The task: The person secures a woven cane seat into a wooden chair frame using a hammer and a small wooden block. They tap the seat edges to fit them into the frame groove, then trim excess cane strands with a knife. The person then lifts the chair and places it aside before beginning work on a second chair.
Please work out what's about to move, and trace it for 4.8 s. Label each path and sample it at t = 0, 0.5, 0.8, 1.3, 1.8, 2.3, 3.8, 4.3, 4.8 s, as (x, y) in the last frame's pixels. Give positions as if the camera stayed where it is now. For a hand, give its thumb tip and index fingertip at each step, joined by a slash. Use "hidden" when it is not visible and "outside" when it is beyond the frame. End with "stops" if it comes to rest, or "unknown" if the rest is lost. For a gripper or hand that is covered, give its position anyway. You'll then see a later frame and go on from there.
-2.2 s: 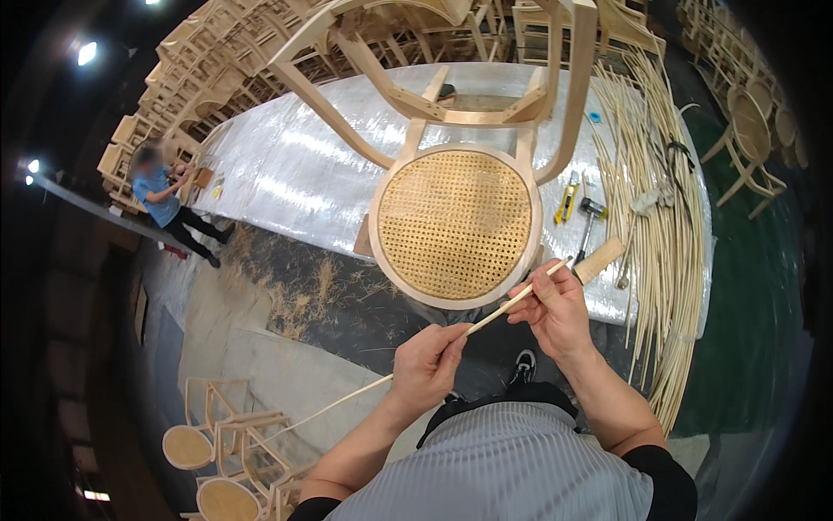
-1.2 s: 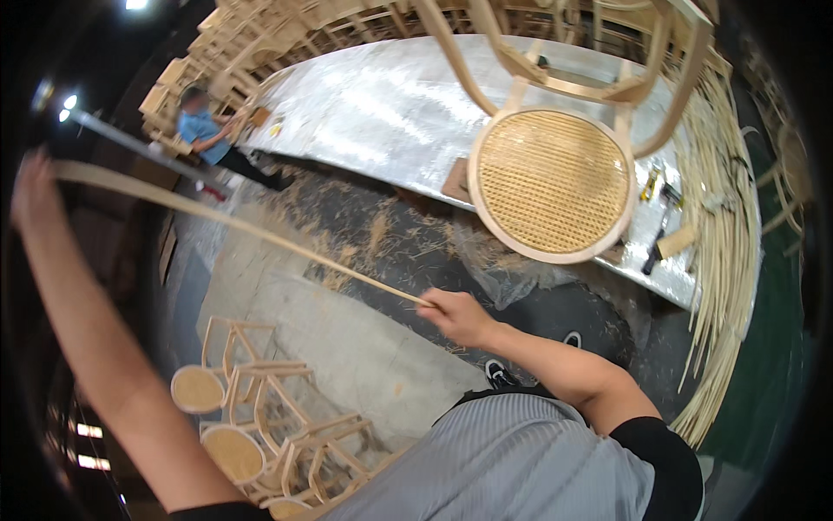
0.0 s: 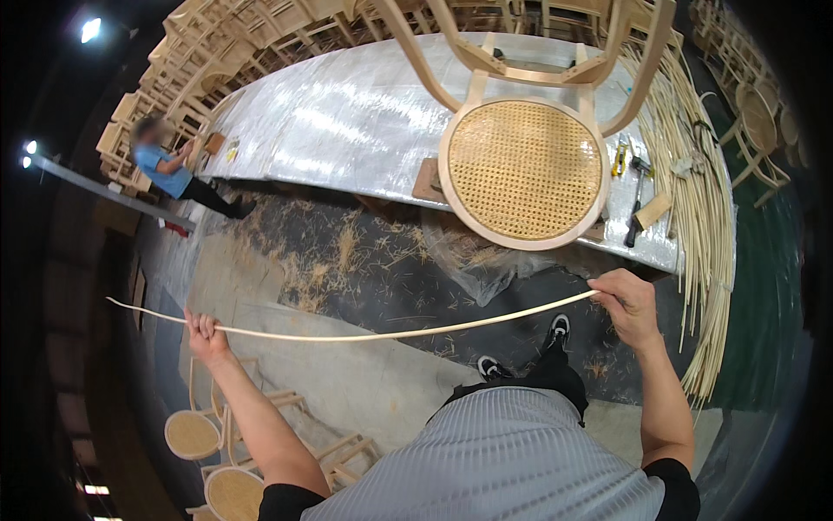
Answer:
long thin cane strip: (364, 337) (358, 333) (453, 334) (519, 315) (620, 258) (644, 267) (615, 257) (614, 264) (614, 266)
small wooden block: (652, 211) (652, 211) (652, 211) (652, 211) (652, 222) (639, 210) (629, 218) stops
yellow utility knife: (618, 158) (618, 158) (618, 158) (618, 158) (618, 158) (618, 158) (661, 233) (645, 273) (642, 273)
left hand: (188, 313)/(185, 295) (186, 330)/(191, 322) (364, 323)/(353, 305) (582, 293)/(582, 285) (616, 263)/(615, 258) (638, 272)/(638, 271) (614, 258)/(611, 262) (613, 266)/(610, 265) (613, 268)/(611, 268)
right hand: (595, 295)/(594, 282) (599, 301)/(593, 290) (558, 328)/(551, 323) (601, 277)/(594, 277) (646, 217)/(649, 214) (630, 218)/(627, 204) (657, 242)/(658, 237) (643, 281)/(645, 277) (640, 281)/(642, 275)

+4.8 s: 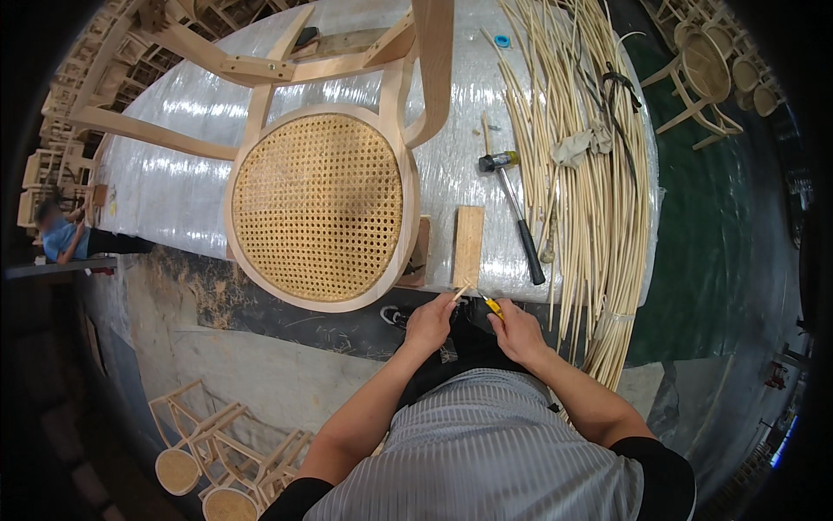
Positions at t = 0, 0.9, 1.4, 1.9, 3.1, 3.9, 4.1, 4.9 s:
long thin cane strip: (457, 296) (397, 351) (464, 295) (467, 294) (466, 296) (432, 304) (420, 300) (291, 252)
yellow utility knife: (493, 306) (495, 306) (500, 302) (500, 303) (498, 304) (501, 253) stops
left hand: (453, 302)/(455, 297) (453, 304)/(454, 296) (457, 301)/(460, 297) (463, 302)/(465, 303) (459, 298)/(462, 306) (427, 309)/(438, 312) (415, 308)/(427, 309) (283, 268)/(299, 265)
right hand: (492, 316)/(498, 303) (494, 314)/(503, 306) (498, 311)/(510, 306) (498, 309)/(507, 301) (499, 314)/(509, 308) (501, 269)/(507, 243) (447, 292)/(439, 269) (295, 238)/(296, 230)

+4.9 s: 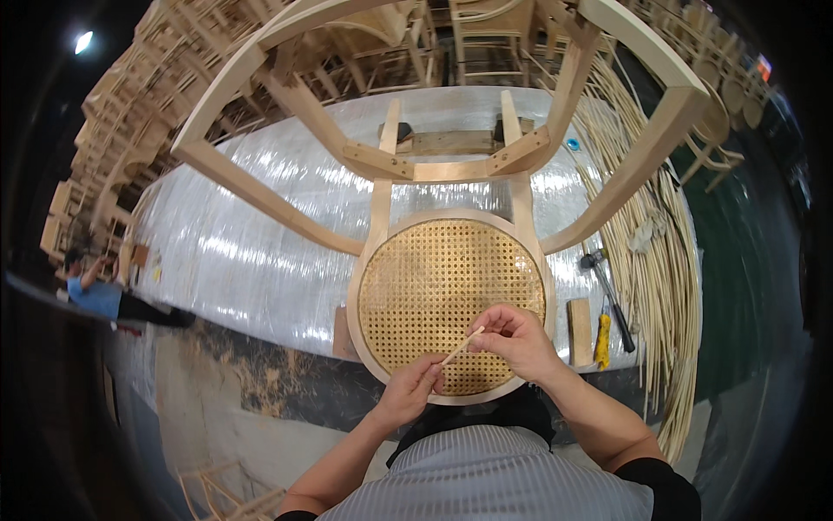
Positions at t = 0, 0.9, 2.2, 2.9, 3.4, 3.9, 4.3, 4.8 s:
long thin cane strip: (456, 352) (424, 323) (316, 280) (318, 289) (321, 283) stops
left hand: (438, 367)/(451, 363) (387, 339)/(404, 324) (371, 247)/(389, 223) (376, 256)/(392, 239) (375, 260)/(394, 241) (375, 251)/(392, 231) (374, 249)/(391, 231) (378, 247)/(399, 226)
right hand: (474, 339)/(473, 331) (473, 304)/(481, 300) (471, 224)/(459, 215) (494, 232)/(478, 221) (465, 213)/(459, 210) (460, 214)/(456, 213) (454, 224)/(453, 220) (452, 223)/(454, 222)

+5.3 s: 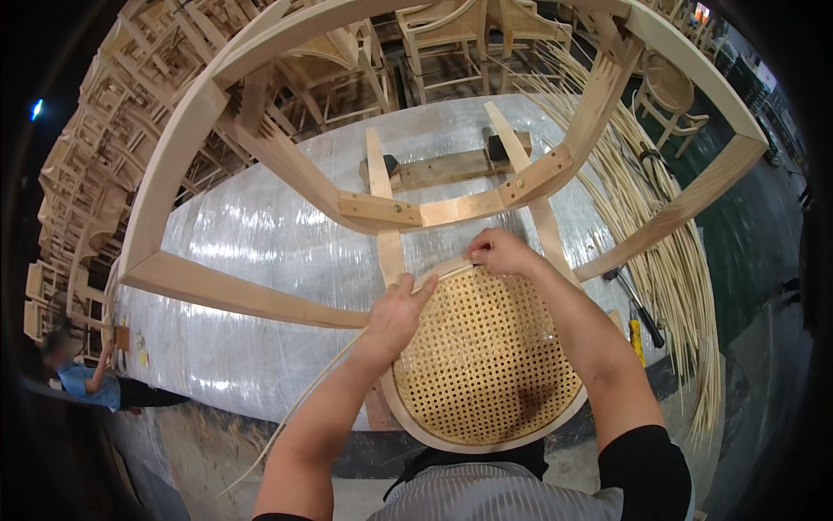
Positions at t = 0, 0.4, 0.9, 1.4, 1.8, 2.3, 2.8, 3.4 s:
long thin cane strip: (338, 356) (347, 343) (340, 350) (441, 274) (447, 268) (431, 267) stops
mallet with black handle: (636, 303) (636, 303) (636, 303) (636, 303) (636, 303) (629, 299) (638, 307) (637, 321)
right hand: (469, 259)/(470, 258) (468, 264)/(475, 252) (469, 263)/(474, 252) (461, 265)/(466, 253) (469, 263)/(473, 253) (641, 323)/(644, 311) (641, 330)/(647, 325) (617, 354)/(628, 348)

